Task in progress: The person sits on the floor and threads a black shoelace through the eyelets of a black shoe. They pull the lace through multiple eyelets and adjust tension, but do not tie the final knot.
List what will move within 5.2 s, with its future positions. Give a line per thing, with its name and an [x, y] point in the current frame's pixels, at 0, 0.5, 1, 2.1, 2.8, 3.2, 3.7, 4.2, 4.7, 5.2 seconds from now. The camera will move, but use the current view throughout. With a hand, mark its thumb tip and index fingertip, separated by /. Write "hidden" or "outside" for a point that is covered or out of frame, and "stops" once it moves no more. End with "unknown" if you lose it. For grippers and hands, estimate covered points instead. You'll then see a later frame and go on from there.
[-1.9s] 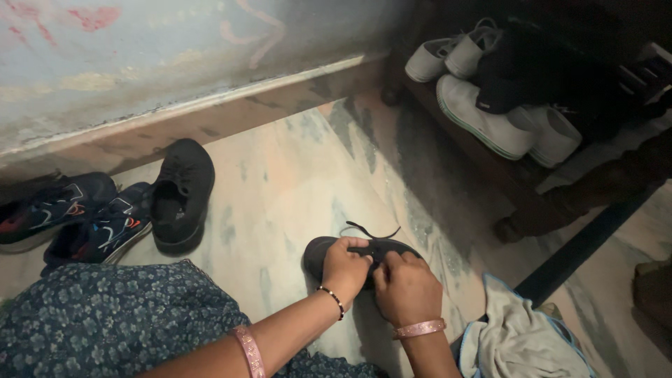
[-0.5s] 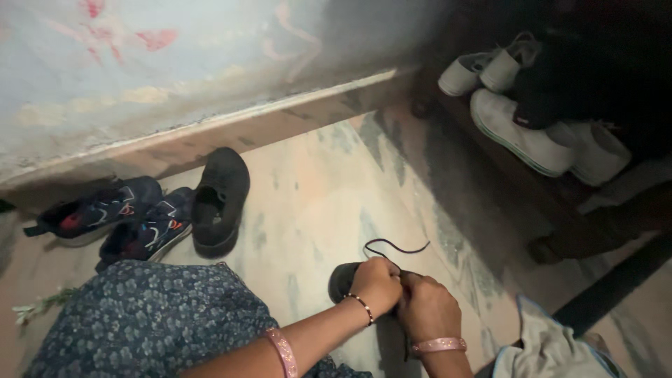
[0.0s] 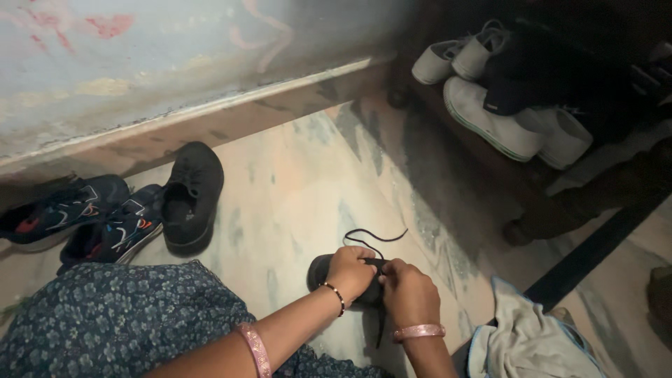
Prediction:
black shoe: [368, 281] [370, 284] [368, 284] [365, 285] [368, 296] stops
black shoelace: [368, 246] [369, 249] [362, 246] [375, 260] [379, 258] [376, 259] [376, 258] [374, 255] [374, 257] [366, 255]
left hand: [373, 269]/[374, 257] [372, 270]/[375, 266] [370, 268]/[371, 267] [364, 279]/[363, 276] [363, 266]/[372, 268] [362, 271]/[375, 269] [360, 270]/[374, 269] [360, 271]/[371, 269] [369, 261]/[368, 262] [363, 266]/[360, 272]
right hand: [384, 274]/[388, 271] [383, 276]/[382, 270] [379, 275]/[380, 273] [373, 282]/[381, 287] [380, 283]/[387, 285] [387, 282]/[385, 280] [384, 283]/[384, 284] [380, 282]/[386, 281] [379, 278]/[385, 276] [373, 282]/[381, 278]

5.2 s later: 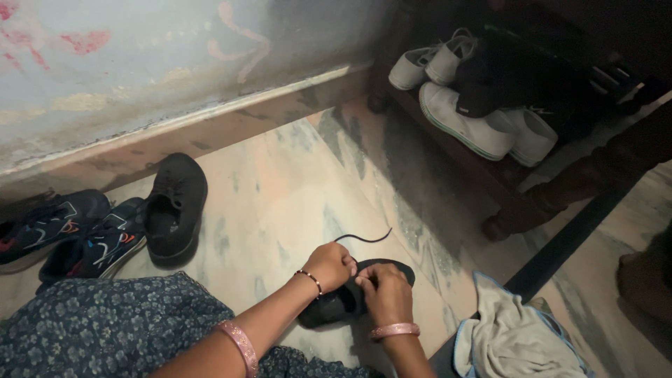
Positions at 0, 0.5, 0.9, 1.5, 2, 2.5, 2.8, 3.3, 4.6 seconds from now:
black shoe: [355, 294] [357, 291] [356, 291] [358, 290] [359, 288] [348, 274] [365, 274] [369, 278] [374, 267]
black shoelace: [353, 255] [352, 255] [337, 245] [356, 253] [360, 244] [324, 255] [320, 266] [372, 232] [409, 262]
left hand: [350, 266]/[348, 272] [346, 265]/[343, 265] [300, 214]/[295, 216] [343, 251]/[353, 244] [365, 260]/[361, 259] [345, 202]/[318, 217] [362, 216]/[347, 225] [382, 217]/[394, 222] [363, 257]/[370, 239]
right hand: [361, 280]/[368, 276] [392, 277]/[401, 257] [400, 284]/[404, 268] [385, 262]/[386, 251] [376, 282]/[413, 258] [363, 296]/[378, 251] [396, 262]/[385, 257] [411, 238]/[396, 241] [434, 245]/[425, 237]

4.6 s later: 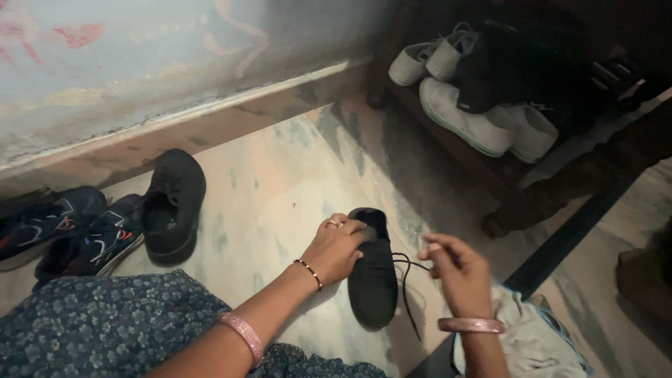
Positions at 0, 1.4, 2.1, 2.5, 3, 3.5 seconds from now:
black shoelace: [407, 264] [392, 254] stops
left hand: [360, 258]/[368, 240] [357, 267]/[359, 254] [351, 270]/[359, 252] [351, 271]/[359, 251] stops
right hand: [432, 247]/[423, 238] [374, 274]/[377, 272] [372, 268]/[374, 272] [375, 271]/[372, 273] [375, 270]/[373, 269] [369, 270]/[376, 270]

